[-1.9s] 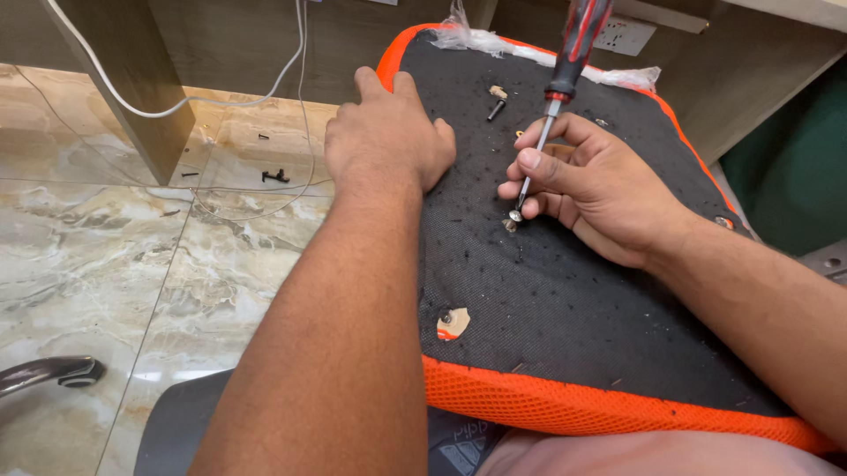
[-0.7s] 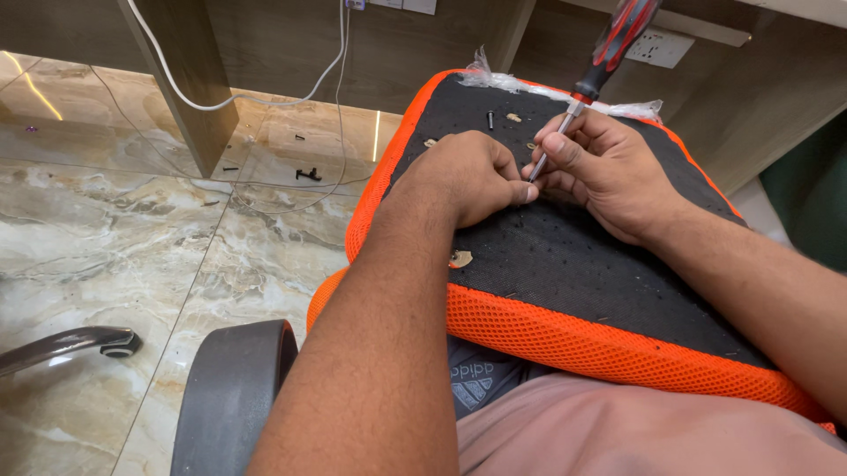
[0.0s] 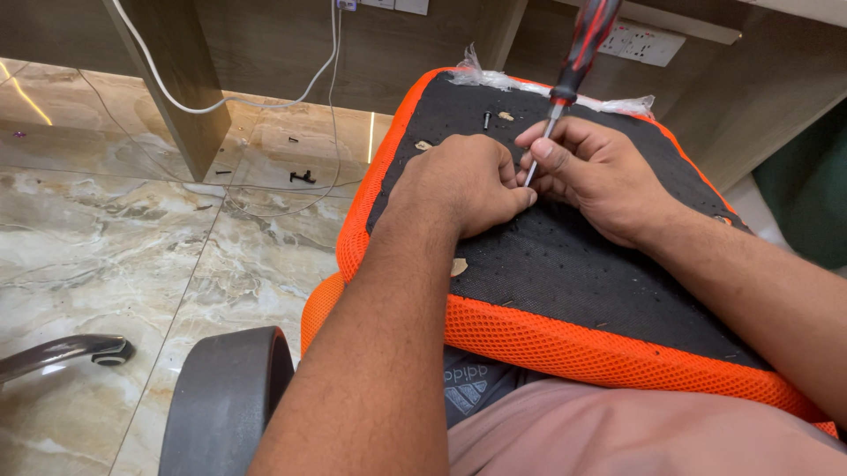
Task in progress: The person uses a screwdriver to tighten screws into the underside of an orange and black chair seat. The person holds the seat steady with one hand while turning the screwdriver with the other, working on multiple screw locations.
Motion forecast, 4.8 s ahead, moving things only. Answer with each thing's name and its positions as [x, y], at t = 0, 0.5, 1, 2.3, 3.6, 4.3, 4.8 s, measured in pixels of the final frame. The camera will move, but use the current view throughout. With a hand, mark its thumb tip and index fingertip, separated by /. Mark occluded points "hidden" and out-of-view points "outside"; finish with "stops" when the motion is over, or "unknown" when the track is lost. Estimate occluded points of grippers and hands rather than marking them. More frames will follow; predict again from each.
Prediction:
left hand: [527, 205]/[503, 199] [530, 203]/[504, 204] [525, 204]/[504, 201] [497, 189]/[501, 182] [492, 183]/[469, 172] [488, 179]/[468, 170] [497, 183]/[466, 172]
right hand: [543, 144]/[525, 144] [541, 144]/[523, 137] [527, 149]/[526, 151] [540, 144]/[520, 137] [544, 149]/[519, 143] [533, 145]/[529, 142] [527, 155]/[517, 156]

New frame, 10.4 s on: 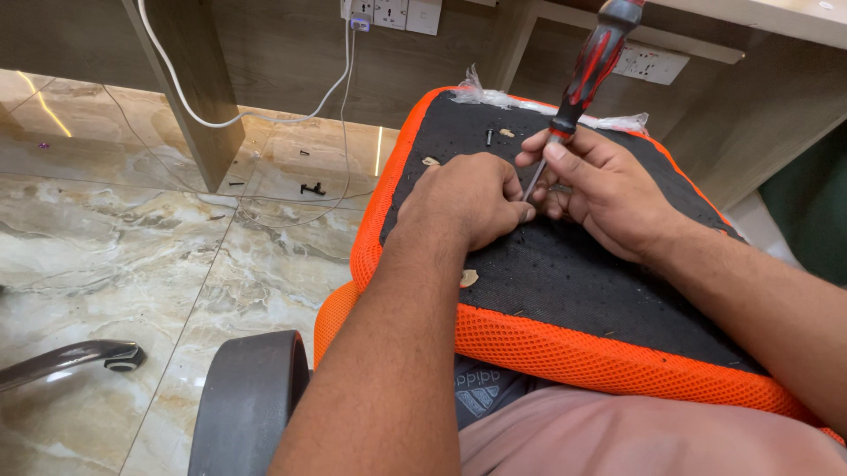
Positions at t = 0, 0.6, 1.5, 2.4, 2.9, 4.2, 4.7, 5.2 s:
right hand: [553, 148]/[528, 152] [568, 125]/[547, 121] [586, 113]/[542, 116] [585, 116]/[552, 119] [581, 117]/[553, 116] [565, 125]/[544, 129] [577, 115]/[536, 113] [572, 128]/[547, 116]

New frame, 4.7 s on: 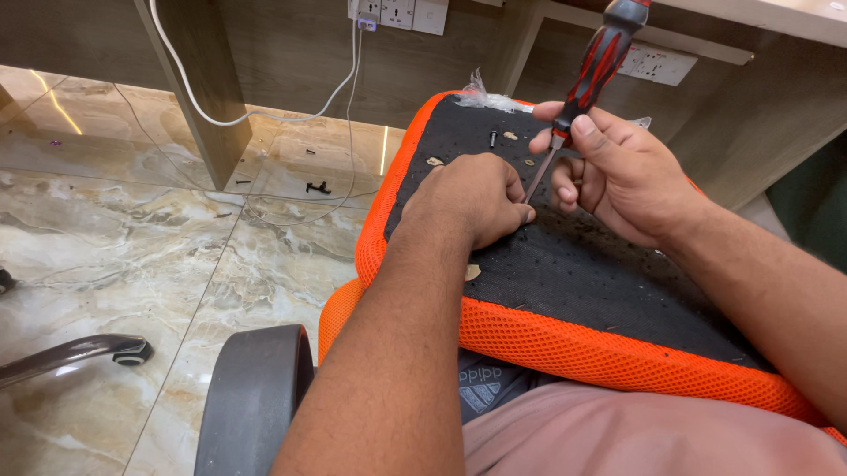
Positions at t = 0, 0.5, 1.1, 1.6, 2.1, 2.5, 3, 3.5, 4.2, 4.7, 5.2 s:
red and black screwdriver: [574, 108] [583, 109] [571, 106] [580, 113] [578, 113] [581, 116] [577, 114] [573, 117] [571, 113] [643, 96] [643, 103]
orange and black chair seat: [556, 242] [554, 243] [556, 242] [554, 245] [553, 245] [552, 246] [549, 243] [549, 243] [552, 245] [553, 240] [514, 227]
left hand: [530, 223]/[518, 214] [527, 224]/[519, 215] [529, 222]/[522, 209] [528, 223]/[521, 213] [528, 224]/[519, 216] [527, 226]/[515, 217] [526, 224]/[512, 218] [518, 220]/[517, 209] [520, 226]/[516, 220] [514, 217]/[510, 213] [575, 201]/[566, 178]
right hand: [584, 115]/[542, 113] [578, 128]/[553, 116] [560, 126]/[553, 127] [590, 114]/[557, 115] [571, 127]/[557, 120] [582, 127]/[556, 116] [565, 130]/[559, 124] [560, 135]/[561, 121] [563, 130]/[552, 126] [638, 94]/[620, 102] [645, 99]/[624, 108]

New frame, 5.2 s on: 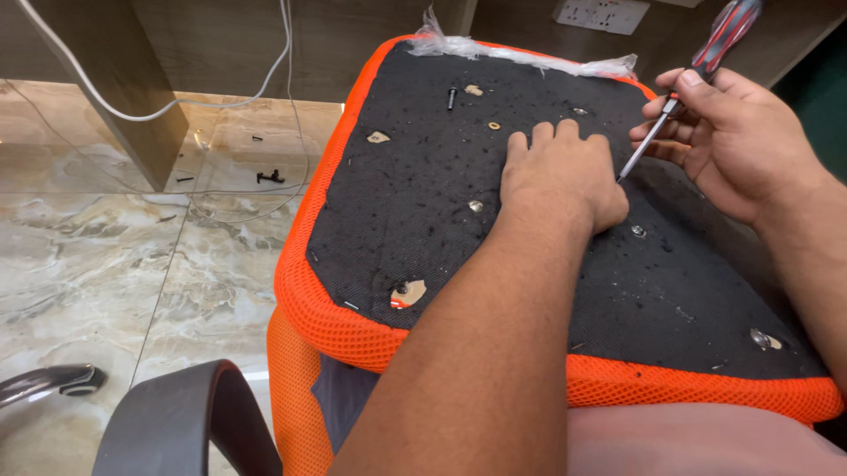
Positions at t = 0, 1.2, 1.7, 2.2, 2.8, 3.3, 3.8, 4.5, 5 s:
red and black screwdriver: [688, 82] [656, 101] [630, 98] [668, 107] [717, 78] [734, 89] [764, 90] [777, 109] [781, 106]
orange and black chair seat: [529, 218] [559, 218] [551, 220] [540, 208] [533, 201] [532, 194] [545, 200] stops
left hand: [601, 193]/[591, 165] [587, 169]/[579, 146] [566, 158]/[558, 139] [561, 153]/[554, 151] [565, 170]/[565, 150] [653, 206]/[621, 183] [689, 219]/[670, 216] [694, 224]/[673, 206] [679, 221]/[674, 218]
right hand: [691, 76]/[664, 87] [654, 101]/[634, 117] [629, 95]/[610, 112] [674, 98]/[647, 115] [751, 63]/[704, 56] [772, 80]/[716, 88] outside/[756, 112] outside/[766, 134] outside/[771, 113]

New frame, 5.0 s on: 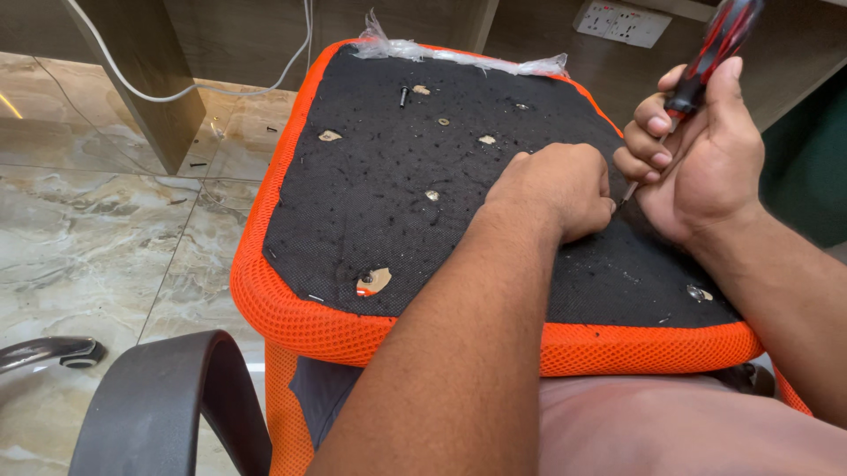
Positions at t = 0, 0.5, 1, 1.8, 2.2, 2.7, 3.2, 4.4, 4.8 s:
red and black screwdriver: [686, 98] [683, 102] [667, 96] [642, 98] [642, 96] [648, 102] [670, 101] [646, 100] [638, 101]
left hand: [602, 211]/[599, 209] [586, 215]/[596, 211] [600, 212]/[588, 205] [610, 194]/[595, 186] [611, 201]/[607, 182] [617, 199]/[610, 185] [616, 205]/[605, 184] [611, 212]/[603, 188] [609, 208]/[610, 186]
right hand: [747, 65]/[677, 105] [744, 63]/[670, 110] [723, 66]/[656, 108] [685, 73]/[595, 100] [677, 80]/[623, 91] [689, 83]/[615, 117] [651, 98]/[602, 114] [628, 119]/[611, 135] [622, 122]/[603, 134]

